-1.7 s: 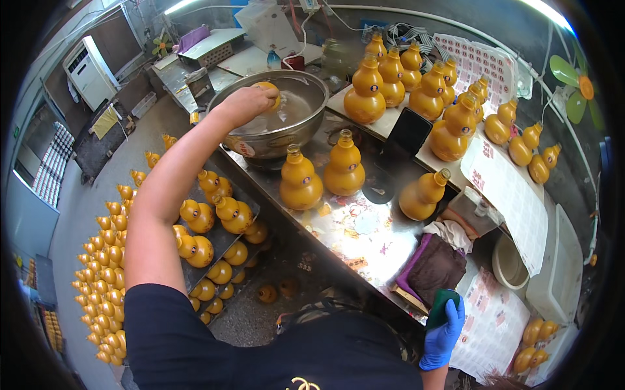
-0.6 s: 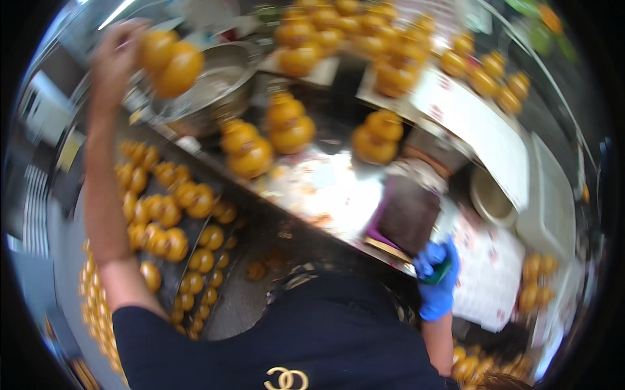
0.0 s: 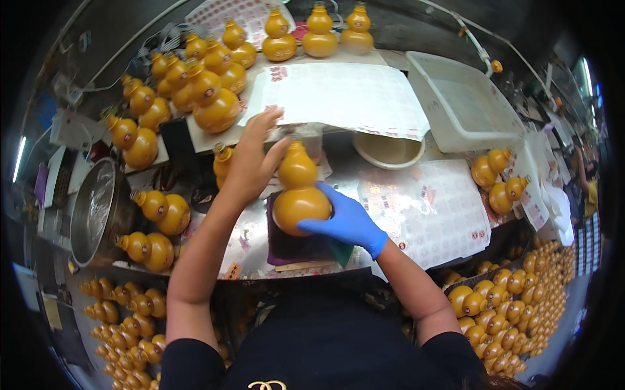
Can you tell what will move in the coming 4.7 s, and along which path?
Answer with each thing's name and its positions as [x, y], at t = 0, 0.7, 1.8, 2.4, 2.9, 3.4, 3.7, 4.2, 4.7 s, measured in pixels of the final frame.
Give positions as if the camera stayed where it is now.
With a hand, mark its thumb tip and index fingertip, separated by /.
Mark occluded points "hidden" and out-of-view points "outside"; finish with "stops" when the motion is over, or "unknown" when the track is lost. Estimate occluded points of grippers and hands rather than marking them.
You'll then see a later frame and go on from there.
green plastic squeegee: [341, 252] [428, 251] [416, 256] [365, 233] [350, 225] [346, 244] [346, 242] [349, 245] [346, 248]
clear barcode decal: [428, 198] [434, 198] [392, 216] [291, 217] [290, 212] stops
left hand: [282, 146]/[276, 122] [297, 220]/[292, 182] [302, 228]/[287, 182] [306, 228]/[276, 183] [290, 203]/[277, 176] [293, 207]/[280, 179] [292, 205]/[282, 180] [294, 210]/[282, 179] [296, 212]/[282, 181]
right hand: [300, 229]/[309, 184] [429, 213]/[429, 203] [404, 218]/[406, 218] [315, 210]/[319, 206] [314, 182]/[320, 170] [307, 203]/[316, 191] [308, 198]/[316, 188] [313, 205]/[318, 190] [308, 211]/[315, 187]

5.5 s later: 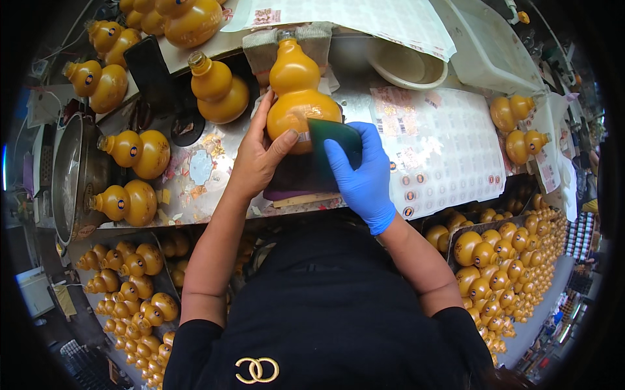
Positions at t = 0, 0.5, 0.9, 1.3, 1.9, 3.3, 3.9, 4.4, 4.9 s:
green plastic squeegee: [334, 144] [303, 152] [295, 178] [359, 161] [361, 153] [359, 156] [360, 158] [340, 125] [310, 156]
left hand: [298, 131]/[275, 93] [273, 116]/[279, 93] [267, 113]/[273, 93] [299, 114]/[277, 85] [298, 104]/[281, 82] [297, 92]/[283, 78] [280, 93]/[283, 81] [295, 114]/[267, 85] [271, 104]/[275, 81]
right hand: [327, 145]/[341, 130] [316, 173]/[301, 157] [302, 176]/[296, 163] [309, 111]/[327, 99] [313, 100]/[319, 109] [319, 93]/[313, 109] [317, 99]/[316, 111] [339, 128]/[348, 110] [329, 166]/[303, 141]

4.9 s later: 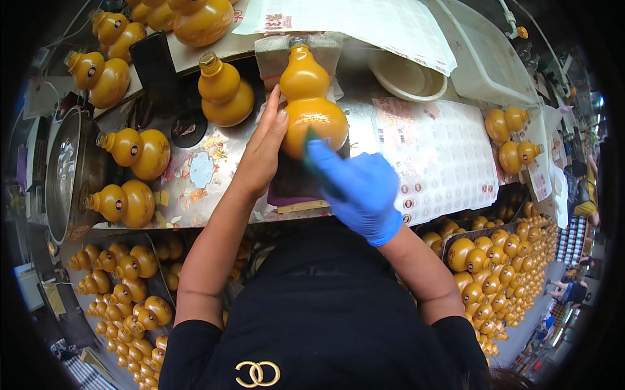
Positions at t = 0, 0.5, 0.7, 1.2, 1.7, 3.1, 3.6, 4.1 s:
yellow gourd-shaped bottle: [310, 105] [307, 107] [307, 107] [307, 108] [307, 107] [293, 111] [306, 110] [298, 111]
green plastic squeegee: [318, 164] [336, 99] [336, 89] [332, 92] [338, 115] [317, 107] [423, 169] [416, 161]
clear barcode decal: [316, 131] [315, 137] [315, 137] [314, 138] [311, 138] [294, 140] [302, 137] [294, 140]
left hand: [281, 110]/[283, 88] [294, 111]/[284, 87] [306, 106]/[283, 81] [301, 103]/[282, 83] [295, 96]/[280, 82] [265, 103]/[273, 91] [295, 165]/[259, 107] [304, 162]/[262, 108]
right hand: [335, 174]/[313, 149] [337, 102]/[335, 78] [339, 92]/[338, 69] [332, 97]/[330, 73] [336, 112]/[342, 85] [313, 108]/[314, 84] [425, 125]/[418, 128] [412, 119]/[404, 108]

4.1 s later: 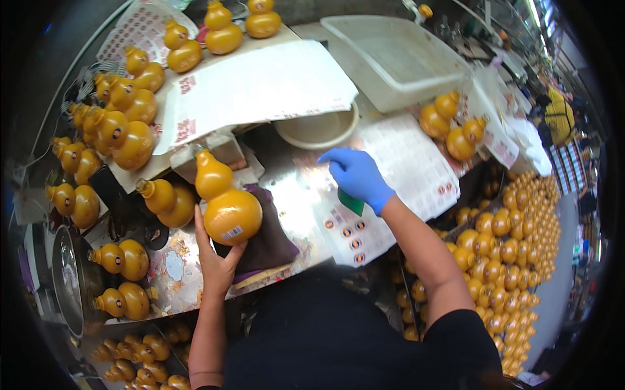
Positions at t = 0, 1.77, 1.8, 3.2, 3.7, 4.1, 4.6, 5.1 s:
yellow gourd-shaped bottle: [226, 200] [241, 205] [240, 204] [231, 198] [226, 201] [228, 198] stops
green plastic squeegee: [351, 201] [279, 104] [288, 108] [299, 225] [308, 244] [314, 257] [302, 238] [301, 239]
clear barcode decal: [230, 225] [256, 239] [255, 237] hidden hidden hidden hidden hidden
gold lettering decal: hidden [233, 79] [241, 79] [259, 160] [232, 216] [236, 210] stops
left hand: [245, 241]/[197, 207] [256, 244]/[215, 213] [255, 243]/[214, 213] [247, 236]/[209, 203] [243, 249]/[208, 202] [218, 222]/[209, 197] [237, 241]/[214, 200] [227, 229]/[213, 198]
right hand: [332, 164]/[323, 157] [252, 78]/[242, 77] [262, 79]/[252, 78] [269, 171]/[261, 154] [273, 237]/[231, 213] [267, 218]/[269, 179] [247, 210]/[250, 200] [250, 215]/[250, 193]

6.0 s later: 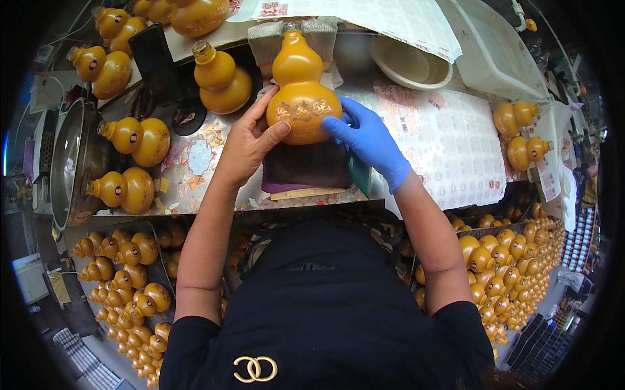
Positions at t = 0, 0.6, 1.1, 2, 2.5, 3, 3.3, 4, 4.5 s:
green plastic squeegee: [359, 174] [375, 136] [342, 148] [360, 146] [355, 141] [353, 151] [353, 147] [352, 154] [352, 146]
left hand: [291, 124]/[278, 90] [280, 118]/[272, 89] [292, 123]/[278, 91] [289, 106]/[284, 90] [269, 102]/[276, 90] [280, 105]/[282, 90] [280, 98]/[288, 89] [268, 101]/[280, 90] [265, 92]/[283, 87]
right hand: [321, 122]/[325, 99] [401, 103]/[370, 108] [333, 147]/[349, 135] [322, 99]/[314, 107] [330, 91]/[319, 101] [326, 102]/[317, 101] [323, 97]/[315, 105] [327, 104]/[319, 101] [329, 93]/[315, 107]

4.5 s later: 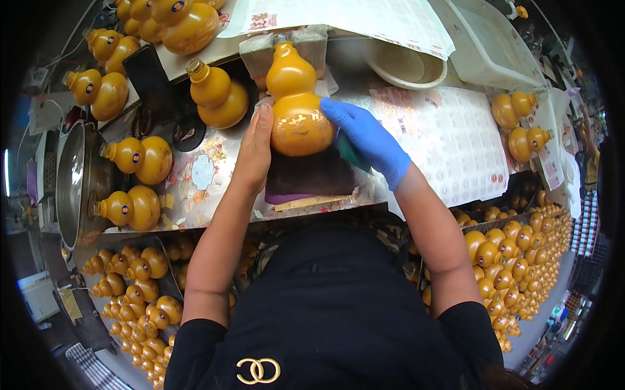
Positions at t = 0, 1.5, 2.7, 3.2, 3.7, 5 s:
green plastic squeegee: [352, 152] [346, 137] [349, 135] [302, 164] [316, 123] [354, 108]
left hand: [262, 105]/[279, 98] [295, 138]/[273, 99] [291, 138]/[274, 100] [275, 127]/[276, 98] [293, 140]/[277, 101] [263, 110]/[277, 99]
right hand: [325, 101]/[312, 116] [342, 134]/[356, 113] [342, 134]/[366, 115] [322, 171]/[306, 155] [316, 131]/[309, 109] [348, 101]/[360, 84]

